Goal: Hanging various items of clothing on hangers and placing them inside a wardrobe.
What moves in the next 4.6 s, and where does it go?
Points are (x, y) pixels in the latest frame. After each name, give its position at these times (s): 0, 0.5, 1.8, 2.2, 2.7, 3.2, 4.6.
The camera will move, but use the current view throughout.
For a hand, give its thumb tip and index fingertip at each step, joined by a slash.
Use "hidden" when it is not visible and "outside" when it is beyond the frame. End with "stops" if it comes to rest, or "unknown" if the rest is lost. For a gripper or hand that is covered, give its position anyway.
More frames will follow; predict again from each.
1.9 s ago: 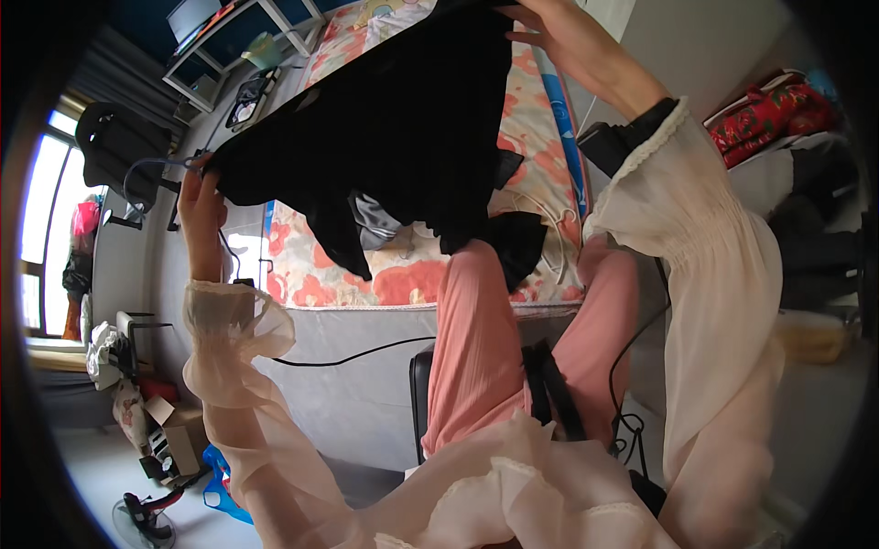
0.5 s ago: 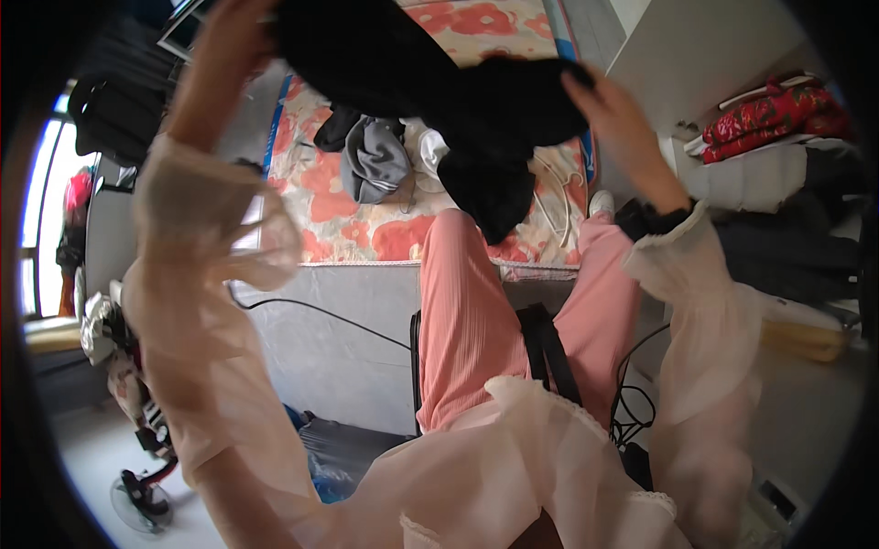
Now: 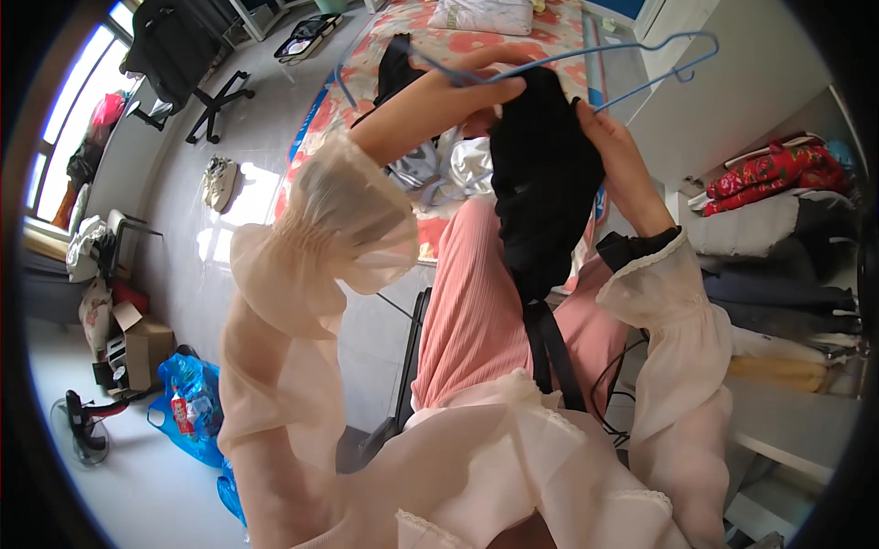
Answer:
black long-sleeved top: (543, 178) (605, 135) (638, 112) (573, 105) (523, 163) (530, 130) (558, 208)
blue wire hanger: (549, 66) (635, 96) (688, 63) (652, 155) (443, 99) (474, 84) (519, 139)
left hand: (516, 93)/(525, 83) (412, 338)/(413, 322) (379, 312)/(400, 293) (605, 196)/(601, 131) (509, 127)/(503, 118) (527, 126)/(523, 116) (548, 185)/(548, 172)
right hand: (582, 97)/(556, 112) (624, 97)/(618, 122) (687, 70)/(667, 87) (611, 59)/(590, 80) (615, 383)/(613, 387) (561, 445)/(565, 444) (625, 428)/(624, 431)

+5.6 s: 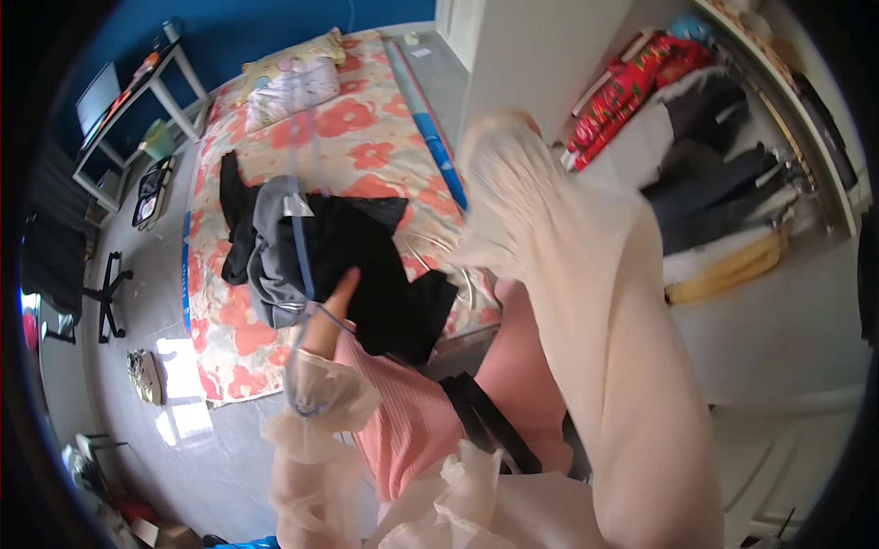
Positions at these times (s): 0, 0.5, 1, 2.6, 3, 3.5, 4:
black long-sleeved top: (368, 274) (409, 283) (404, 272) (471, 286) (436, 230) (325, 156) (457, 86)
blue wire hanger: (309, 261) (334, 237) (444, 247) (420, 253) (246, 220) (91, 75) hidden
left hand: (358, 264)/(346, 251) (380, 260)/(368, 253) (432, 289)/(431, 288) (426, 295)/(411, 280) (244, 235)/(248, 212) unknown
right hand: (488, 175)/(505, 175) (481, 147)/(500, 149) (437, 239)/(432, 250) (504, 243)/(495, 240) (545, 164)/(548, 169) (466, 143)/(471, 120) outside

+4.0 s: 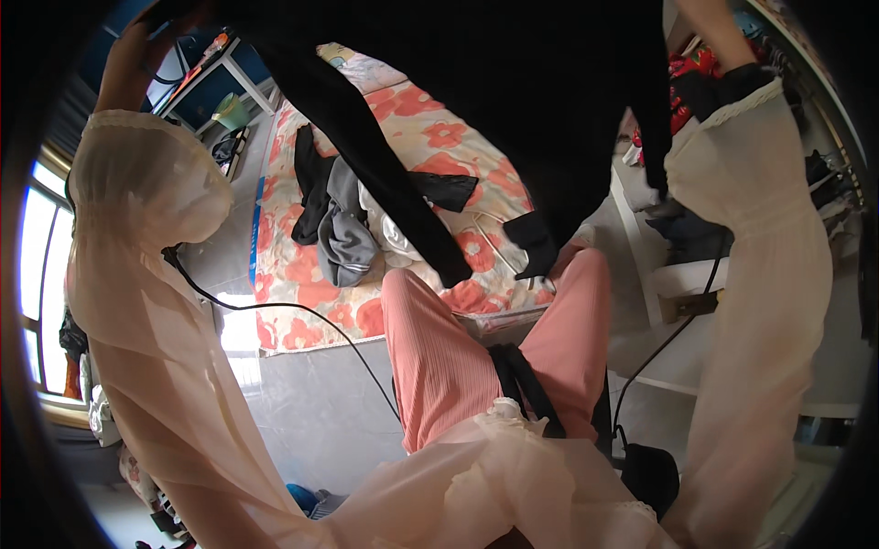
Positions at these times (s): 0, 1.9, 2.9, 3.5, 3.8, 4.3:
black long-sleeved top: (508, 75) (403, 91) (470, 299) (449, 293) stops
blue wire hanger: (172, 55) hidden (439, 322) (434, 317) (440, 334) (442, 350)
right hand: outside outside (553, 341)/(552, 322) (536, 296)/(536, 288) (535, 283)/(534, 278) (526, 264)/(529, 265)

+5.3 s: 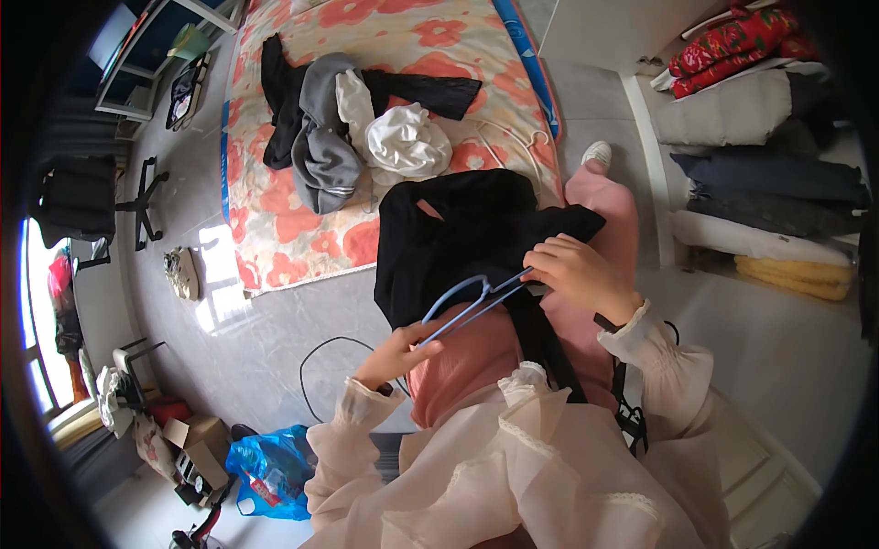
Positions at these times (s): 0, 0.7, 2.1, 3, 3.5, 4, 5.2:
black long-sleeved top: (460, 240) (460, 234) (486, 228) (470, 193) (481, 193) (492, 155) (488, 185)
blue wire hanger: (470, 305) (495, 258) (578, 162) (579, 100) (560, 88) outside (422, 81)
left hand: (430, 341)/(442, 323) (393, 312)/(392, 298) (311, 185)/(316, 185) (263, 145)/(272, 139) (333, 102)/(331, 89) (275, 16)/outside (359, 35)/(360, 58)
right hand: (528, 278)/(537, 270) (566, 250)/(569, 240) (663, 172)/(653, 161) (680, 125)/(682, 106) (650, 101)/(651, 93) (723, 51)/(700, 31) (652, 122)/(657, 99)

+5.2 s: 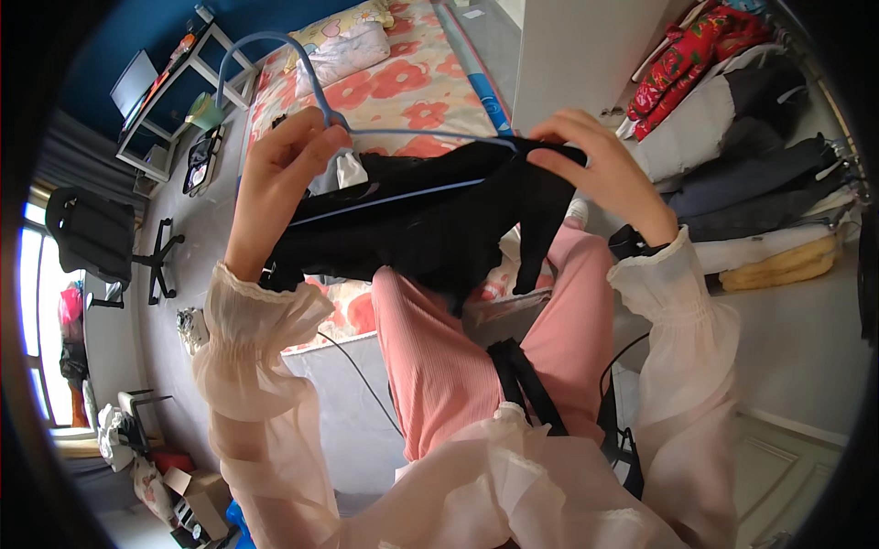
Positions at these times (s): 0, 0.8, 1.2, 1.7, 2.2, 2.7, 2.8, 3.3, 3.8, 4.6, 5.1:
black long-sleeved top: (426, 226) (483, 222) (446, 204) (410, 145) (405, 253) (412, 299) (409, 303) (398, 293) (391, 309) (421, 270) (423, 149)
blue wire hanger: (371, 162) (502, 145) (508, 113) (513, 87) (582, 103) (576, 123) (469, 175) (395, 295) (378, 347) (418, 290) (409, 200)
left hand: (335, 138)/(338, 150) (340, 194)/(336, 181) (314, 180)/(302, 161) (240, 129)/(230, 113) (277, 284)/(280, 275) (341, 334)/(354, 317) (341, 332)/(350, 316) (336, 293)/(352, 289) (340, 300)/(346, 321) (405, 327)/(396, 294) (356, 164)/(370, 149)
right hand: (535, 158)/(541, 141) (542, 123)/(537, 127) (559, 81)/(546, 77) (626, 13)/(607, 18) (616, 110)/(606, 121) (519, 120)/(519, 132) (490, 173)/(496, 170) (431, 318)/(431, 308) (401, 323)/(395, 279) (443, 254)/(445, 247) (448, 35)/(456, 29)

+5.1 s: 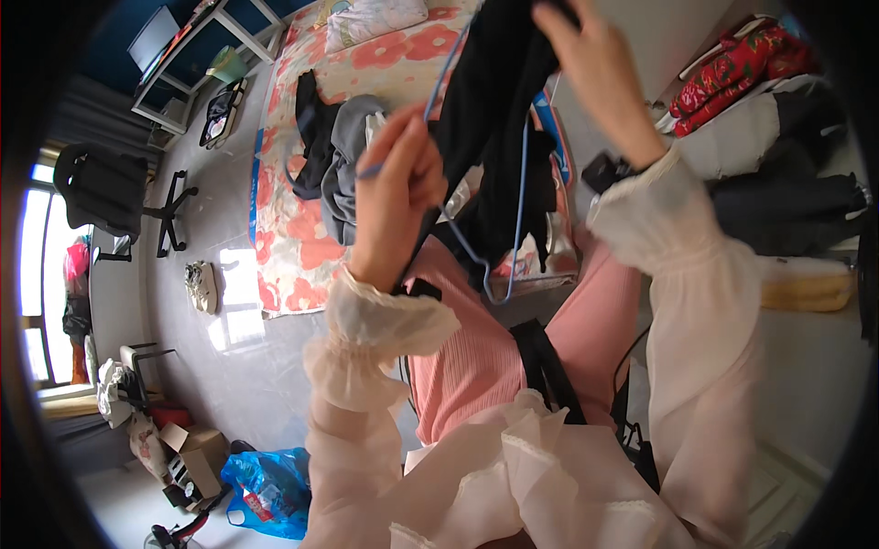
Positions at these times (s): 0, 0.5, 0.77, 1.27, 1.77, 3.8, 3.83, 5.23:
black long-sleeved top: (494, 117) (530, 80) (542, 67) (582, 59) (465, 144) (495, 147) stops
blue wire hanger: (474, 172) (518, 107) (508, 163) (458, 170) (382, 62) (378, 147) (377, 146) (435, 113)
left hand: (418, 123)/(434, 108) (473, 52)/(486, 63) (494, 122)/(505, 133) (428, 128)/(434, 134) (343, 46)/(355, 55) (362, 144)/(366, 149) (357, 142)/(362, 147) (422, 98)/(430, 112)
right hand: outside outside outside outside (604, 128)/(601, 129) (647, 104)/(630, 92) (644, 98)/(628, 87) (555, 104)/(555, 107)

